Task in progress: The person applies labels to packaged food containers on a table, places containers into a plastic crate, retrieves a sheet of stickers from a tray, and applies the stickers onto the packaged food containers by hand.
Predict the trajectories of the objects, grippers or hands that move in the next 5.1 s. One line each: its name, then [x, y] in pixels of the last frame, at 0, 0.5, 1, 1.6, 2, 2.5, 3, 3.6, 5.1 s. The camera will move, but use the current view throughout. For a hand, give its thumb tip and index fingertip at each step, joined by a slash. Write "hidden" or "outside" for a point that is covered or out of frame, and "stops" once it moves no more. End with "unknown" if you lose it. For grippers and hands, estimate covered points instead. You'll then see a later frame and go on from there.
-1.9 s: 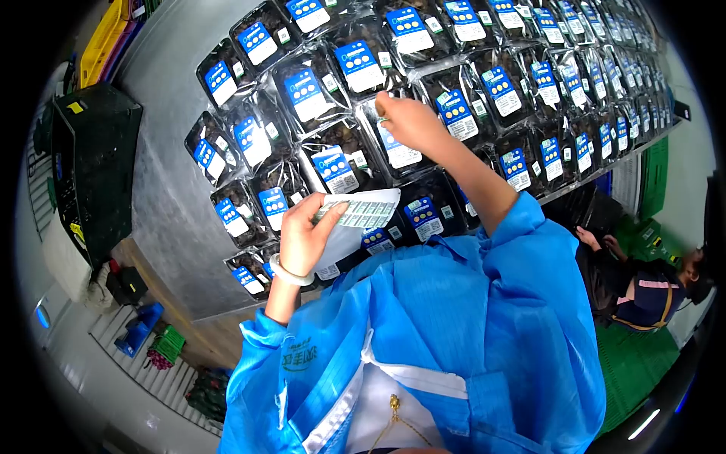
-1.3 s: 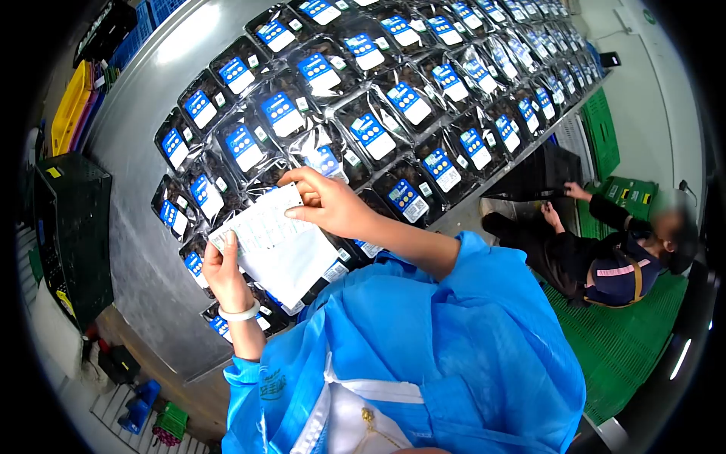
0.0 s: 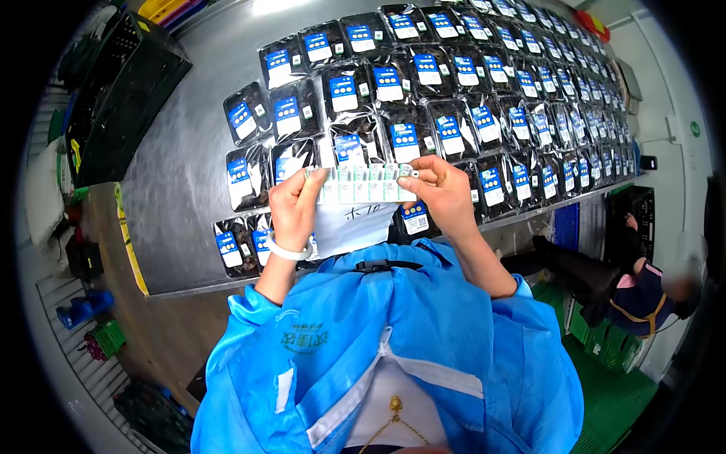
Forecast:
white sticker backing sheet: [356, 208] [336, 188] [329, 173] [344, 155] [342, 140] [322, 141] [316, 138] [300, 139] [316, 142]
bunch of small green stickers: hidden hidden hidden [427, 63] [403, 46] [360, 36] [315, 39] [274, 59] [385, 77]
left hand: [324, 175]/[322, 183] [316, 160]/[315, 154] [325, 150]/[323, 148] [338, 134]/[338, 134] [336, 123]/[337, 122] [315, 126]/[315, 125] [307, 125]/[309, 124] [292, 126]/[294, 125] [303, 128]/[307, 130]
right hand: [403, 179]/[406, 169] [377, 177]/[392, 164] [359, 153]/[359, 142] [421, 56]/[428, 60] [396, 36]/[401, 35] [352, 29]/[359, 23] [307, 36]/[312, 28] [272, 52]/[272, 48] [379, 70]/[386, 72]

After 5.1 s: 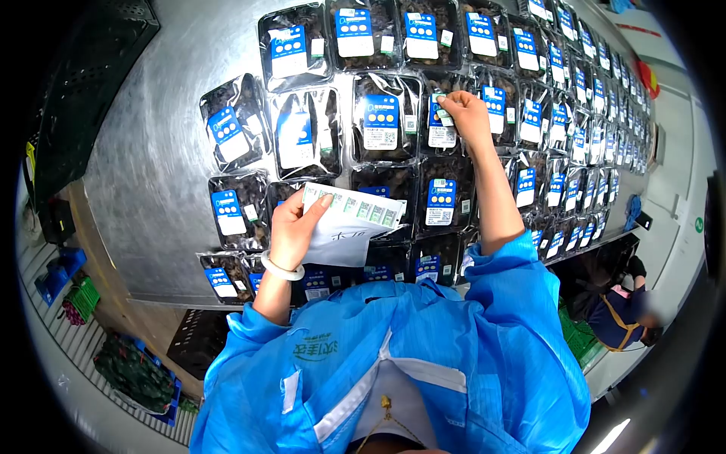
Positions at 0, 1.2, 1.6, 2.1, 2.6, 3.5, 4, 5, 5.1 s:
white sticker backing sheet: [345, 226] [300, 234] [282, 244] [323, 321] [326, 345] [337, 383] [263, 345] [217, 324] [216, 323]
left hand: [327, 200]/[332, 197] [280, 208]/[285, 200] [250, 227]/[256, 218] [292, 306]/[291, 302] [312, 335]/[307, 329] [325, 377]/[321, 372] [250, 336]/[247, 332] [209, 321]/[207, 317] [207, 319]/[205, 315]
right hand: [438, 100]/[445, 102] [283, 121]/[290, 105] [319, 191]/[326, 169] [353, 307]/[352, 281] [371, 336]/[372, 329] [343, 379]/[344, 366] [314, 294]/[319, 292] [246, 280]/[254, 274] [229, 285]/[236, 280]

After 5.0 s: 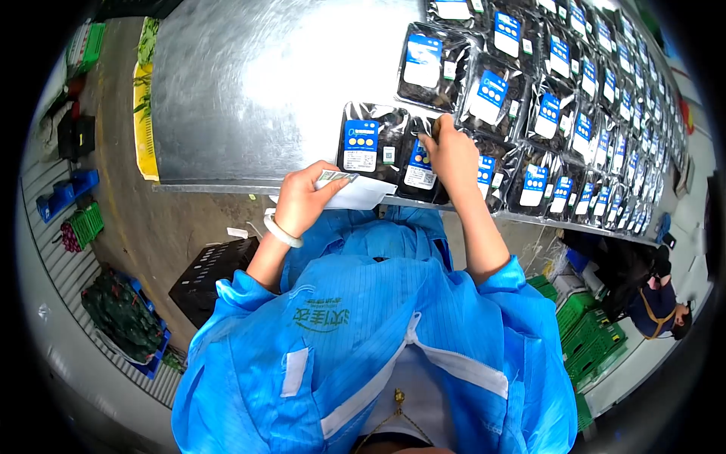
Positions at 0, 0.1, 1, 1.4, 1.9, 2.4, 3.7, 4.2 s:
white sticker backing sheet: [355, 191] [351, 190] [347, 170] [357, 157] [398, 149] [398, 116] [383, 104] [393, 141]
bunch of small green stickers: hidden hidden hidden [338, 121] [480, 76] [493, 82] [464, 78] [557, 101]
left hand: [344, 182]/[338, 178] [338, 181]/[332, 177] [339, 149]/[334, 147] [357, 132]/[353, 125] [382, 123]/[385, 111] [391, 90]/[394, 80] [375, 72]/[376, 66] [383, 109]/[382, 101]
right hand: [422, 138]/[440, 131] [405, 134]/[421, 127] [419, 37]/[423, 25] [359, 106]/[363, 85] [481, 62]/[483, 62] [496, 76]/[506, 84] [462, 66]/[461, 67] [557, 104]/[564, 97]

